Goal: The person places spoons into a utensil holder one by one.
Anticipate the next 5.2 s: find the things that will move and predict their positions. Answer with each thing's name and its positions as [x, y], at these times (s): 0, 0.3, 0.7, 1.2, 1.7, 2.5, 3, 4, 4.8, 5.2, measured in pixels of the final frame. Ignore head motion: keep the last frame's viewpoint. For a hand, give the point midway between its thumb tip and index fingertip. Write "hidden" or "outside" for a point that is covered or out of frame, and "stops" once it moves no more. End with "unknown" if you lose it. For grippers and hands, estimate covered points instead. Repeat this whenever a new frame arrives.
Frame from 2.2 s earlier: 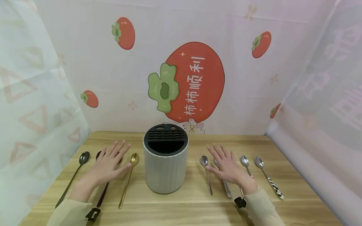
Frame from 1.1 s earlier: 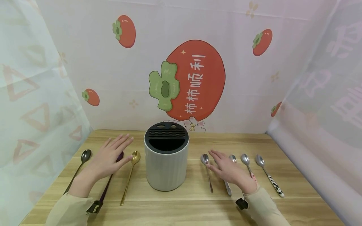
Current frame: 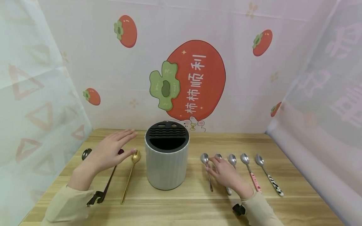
left hand: [136, 143] [136, 141] [137, 139] [140, 138] [144, 138] [150, 139] [153, 140] stops
right hand: [208, 164] [206, 167] [205, 167] [205, 168] [205, 169] [205, 169] [206, 170] stops

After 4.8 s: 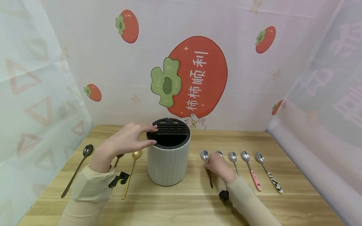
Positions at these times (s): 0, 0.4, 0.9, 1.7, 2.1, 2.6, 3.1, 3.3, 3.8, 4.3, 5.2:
small plain silver spoon: [208, 169] [207, 170] [207, 170] [206, 171] [206, 171] [206, 170] [205, 167] [205, 166] [206, 163] [205, 159] [203, 147]
right hand: [208, 168] [207, 170] [207, 170] [206, 170] [206, 170] [206, 169] [206, 167] [206, 165] [205, 160] [205, 154] [203, 146]

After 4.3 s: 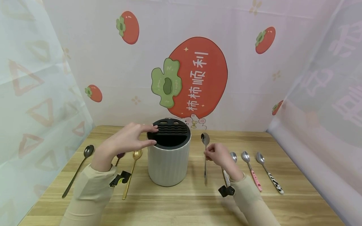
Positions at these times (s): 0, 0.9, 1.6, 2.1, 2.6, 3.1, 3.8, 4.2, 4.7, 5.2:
small plain silver spoon: [205, 159] [204, 148] [202, 141] [200, 135] [199, 130] [197, 125] [194, 118] [192, 116] [190, 116] [189, 120]
right hand: [206, 154] [204, 146] [202, 139] [200, 134] [199, 128] [197, 123] [194, 116] [192, 113] [189, 117] [188, 120]

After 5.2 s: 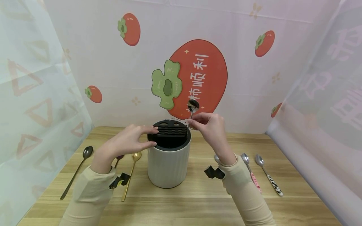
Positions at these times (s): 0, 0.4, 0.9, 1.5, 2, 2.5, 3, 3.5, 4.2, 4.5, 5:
small plain silver spoon: [189, 122] [189, 125] [188, 127] [187, 131] [186, 133] [186, 135] [166, 146] stops
right hand: [188, 122] [188, 123] [187, 125] [187, 129] [187, 131] [187, 134] [196, 134] [203, 139] [208, 147] [212, 151] [216, 156]

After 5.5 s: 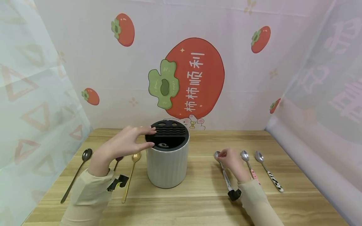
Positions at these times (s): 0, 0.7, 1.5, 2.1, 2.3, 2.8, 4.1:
right hand: [218, 159] [221, 165] [223, 167] [224, 168] [223, 168] stops

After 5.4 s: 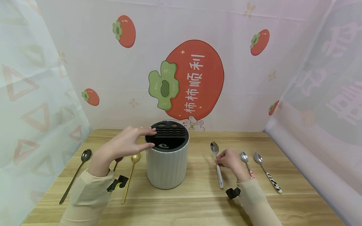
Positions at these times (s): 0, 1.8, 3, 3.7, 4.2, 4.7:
spoon with gray-white handle: [218, 166] [213, 159] [207, 148] [205, 142] [201, 137] [198, 134]
right hand: [217, 163] [213, 156] [207, 145] [205, 139] [200, 135] [198, 131]

